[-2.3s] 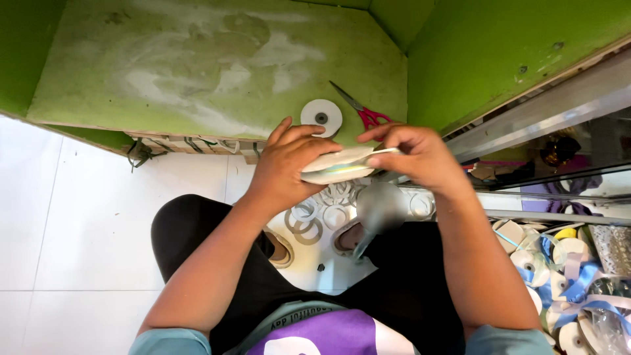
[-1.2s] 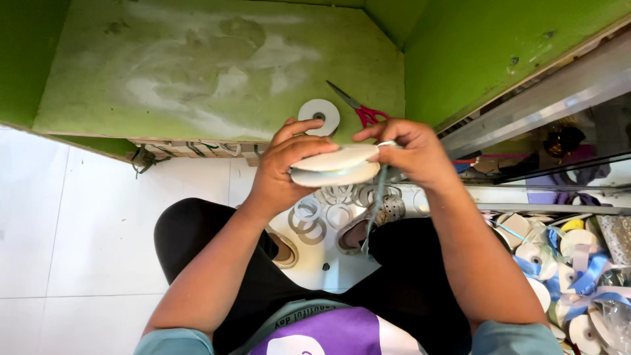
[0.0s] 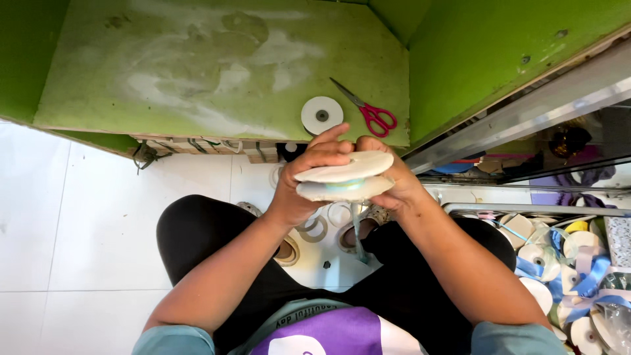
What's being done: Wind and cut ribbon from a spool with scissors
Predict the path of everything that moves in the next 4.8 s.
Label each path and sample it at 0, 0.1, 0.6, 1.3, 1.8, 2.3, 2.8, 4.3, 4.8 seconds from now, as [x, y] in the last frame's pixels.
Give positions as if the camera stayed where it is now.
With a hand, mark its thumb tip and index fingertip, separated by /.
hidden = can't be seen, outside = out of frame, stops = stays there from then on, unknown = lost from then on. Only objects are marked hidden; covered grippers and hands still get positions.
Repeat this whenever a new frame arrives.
white spool of sheer light blue ribbon: [344, 177] [347, 170] [339, 165] [344, 159] [349, 173] [339, 165] [341, 175] [341, 167] [334, 174]
left hand: [351, 197]/[345, 159] [351, 192]/[342, 150] [343, 181]/[342, 146] [339, 174]/[341, 140] [361, 190]/[352, 155] [337, 180]/[343, 149] [354, 195]/[348, 154] [337, 180]/[342, 149] [343, 191]/[342, 157]
right hand: [363, 173]/[365, 167] [367, 161]/[368, 158] [377, 154]/[398, 154] [364, 151]/[384, 150] [364, 168]/[365, 166] [361, 164]/[380, 161] [358, 170]/[367, 169] [368, 165]/[390, 162] [382, 176]/[392, 175]

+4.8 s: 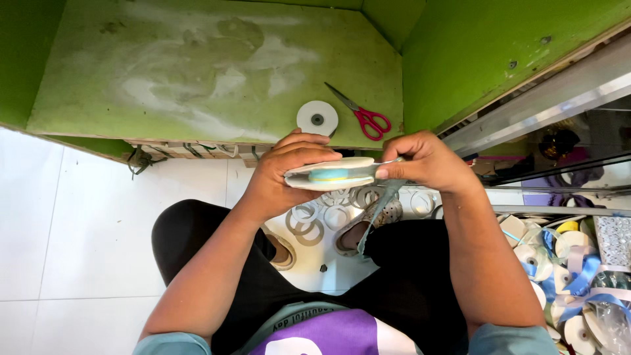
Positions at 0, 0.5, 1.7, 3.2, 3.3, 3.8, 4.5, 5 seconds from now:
white spool of sheer light blue ribbon: [330, 175] [327, 178] [329, 167] [337, 182] [337, 174] [331, 167] [342, 167] [332, 163]
left hand: [339, 190]/[338, 157] [331, 199]/[333, 158] [331, 181]/[334, 153] [339, 203]/[342, 165] [341, 195]/[338, 152] [336, 178]/[334, 151] [340, 185]/[333, 151] [329, 177]/[334, 148]
right hand: [377, 176]/[387, 175] [347, 179]/[358, 178] [367, 162]/[384, 164] [354, 176]/[353, 173] [354, 167]/[355, 166] [365, 163]/[382, 162] [361, 161]/[373, 161] [374, 160]/[393, 158]

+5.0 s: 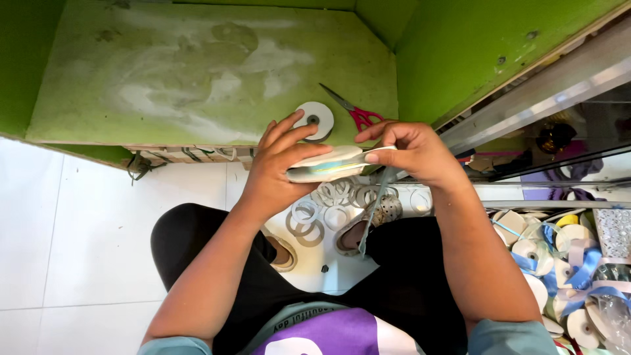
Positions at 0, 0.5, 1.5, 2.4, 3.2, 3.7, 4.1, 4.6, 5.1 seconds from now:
white spool of sheer light blue ribbon: [327, 165] [331, 183] [327, 181] [330, 173] [187, 100] [169, 98] [250, 136] [304, 178] [315, 195]
left hand: [324, 178]/[329, 150] [336, 200]/[331, 163] [335, 198]/[330, 161] [340, 193]/[335, 154] [181, 104]/[148, 92] [163, 107]/[134, 90] [246, 150]/[231, 121] [307, 202]/[304, 173] [311, 217]/[310, 185]
right hand: [369, 160]/[388, 158] [351, 176]/[347, 174] [344, 175]/[351, 173] [351, 172]/[352, 169] [373, 193]/[381, 189] [490, 153]/[497, 108] [422, 167]/[398, 141] [380, 168]/[352, 181] [378, 187]/[378, 202]

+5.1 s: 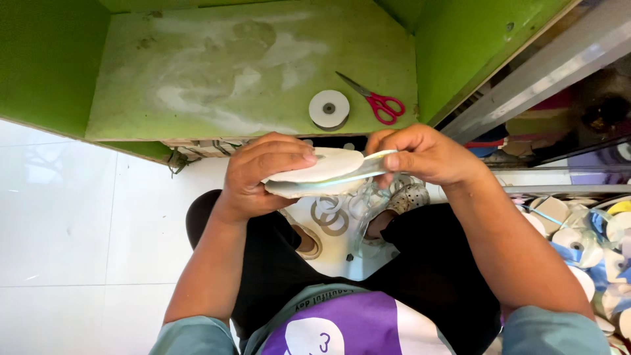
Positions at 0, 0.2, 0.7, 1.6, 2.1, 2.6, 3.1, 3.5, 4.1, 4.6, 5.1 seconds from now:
white spool of sheer light blue ribbon: [318, 174] [332, 181] [360, 142] [352, 178] [348, 159] [347, 164] [353, 156] [341, 163] [350, 177] [343, 160] [346, 180]
left hand: [312, 192]/[311, 163] [328, 206]/[320, 170] [344, 154]/[333, 123] [357, 198]/[345, 165] [340, 171]/[344, 145] [346, 179]/[337, 150] [350, 171]/[341, 142] [336, 177]/[339, 151] [358, 189]/[347, 159] [341, 174]/[344, 147] [354, 193]/[348, 159]
right hand: [382, 166]/[385, 181] [381, 163]/[380, 176] [388, 137]/[402, 144] [378, 169]/[388, 170] [373, 160]/[388, 159] [384, 152]/[400, 152] [377, 148]/[395, 147] [380, 168]/[398, 167] [378, 159]/[379, 164] [380, 160]/[397, 159] [368, 173]/[375, 166]

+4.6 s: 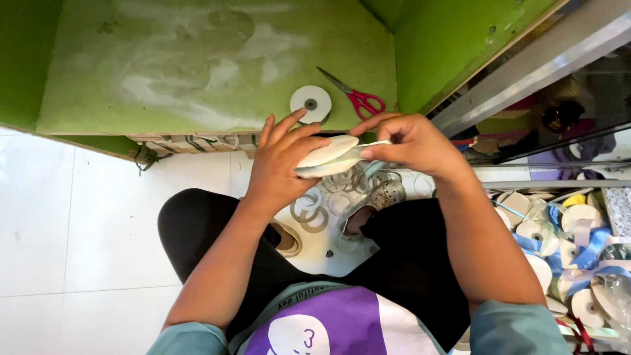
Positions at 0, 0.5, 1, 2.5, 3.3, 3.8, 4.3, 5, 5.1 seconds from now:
white spool of sheer light blue ribbon: [327, 157] [332, 178] [327, 159] [314, 163] [335, 158] [321, 161] [337, 151] [330, 167] [339, 171]
left hand: [325, 171]/[329, 144] [341, 191]/[335, 156] [323, 174]/[328, 144] [313, 177]/[317, 148] [334, 173]/[321, 132] [325, 173]/[322, 145] [343, 166]/[329, 131] [335, 182]/[327, 147] [344, 192]/[339, 148]
right hand: [365, 157]/[381, 156] [353, 170]/[360, 164] [361, 155]/[377, 154] [386, 165]/[398, 172] [364, 146]/[369, 149] [371, 156]/[386, 155] [361, 141]/[370, 143] [362, 151]/[369, 147] [357, 159]/[361, 153]

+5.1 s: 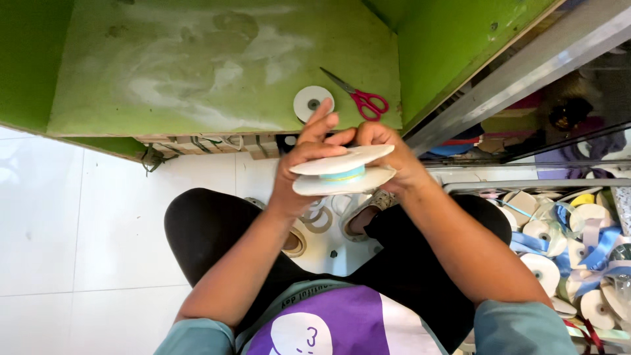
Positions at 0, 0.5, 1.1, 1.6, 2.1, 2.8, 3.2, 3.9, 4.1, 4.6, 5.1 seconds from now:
white spool of sheer light blue ribbon: [342, 171] [333, 155] [326, 174] [345, 169] [323, 159] [346, 167] [329, 173] [321, 179] [325, 184] [342, 168] [325, 165]
left hand: [347, 191]/[343, 147] [331, 169]/[337, 141] [324, 191]/[325, 159] [343, 187]/[336, 151] [319, 172]/[322, 148] [349, 183]/[338, 149] [326, 184]/[326, 156] [322, 193]/[317, 166] [330, 202]/[324, 168] [334, 192]/[329, 153] [322, 178]/[321, 158]
right hand: [360, 159]/[364, 153] [354, 150]/[367, 148] [382, 174]/[388, 182] [373, 157]/[377, 163] [370, 153]/[384, 161] [370, 157]/[382, 157] [367, 168]/[384, 167] [382, 178]/[395, 181] [373, 175]/[381, 176] [370, 156]/[378, 159] [359, 163]/[377, 169]

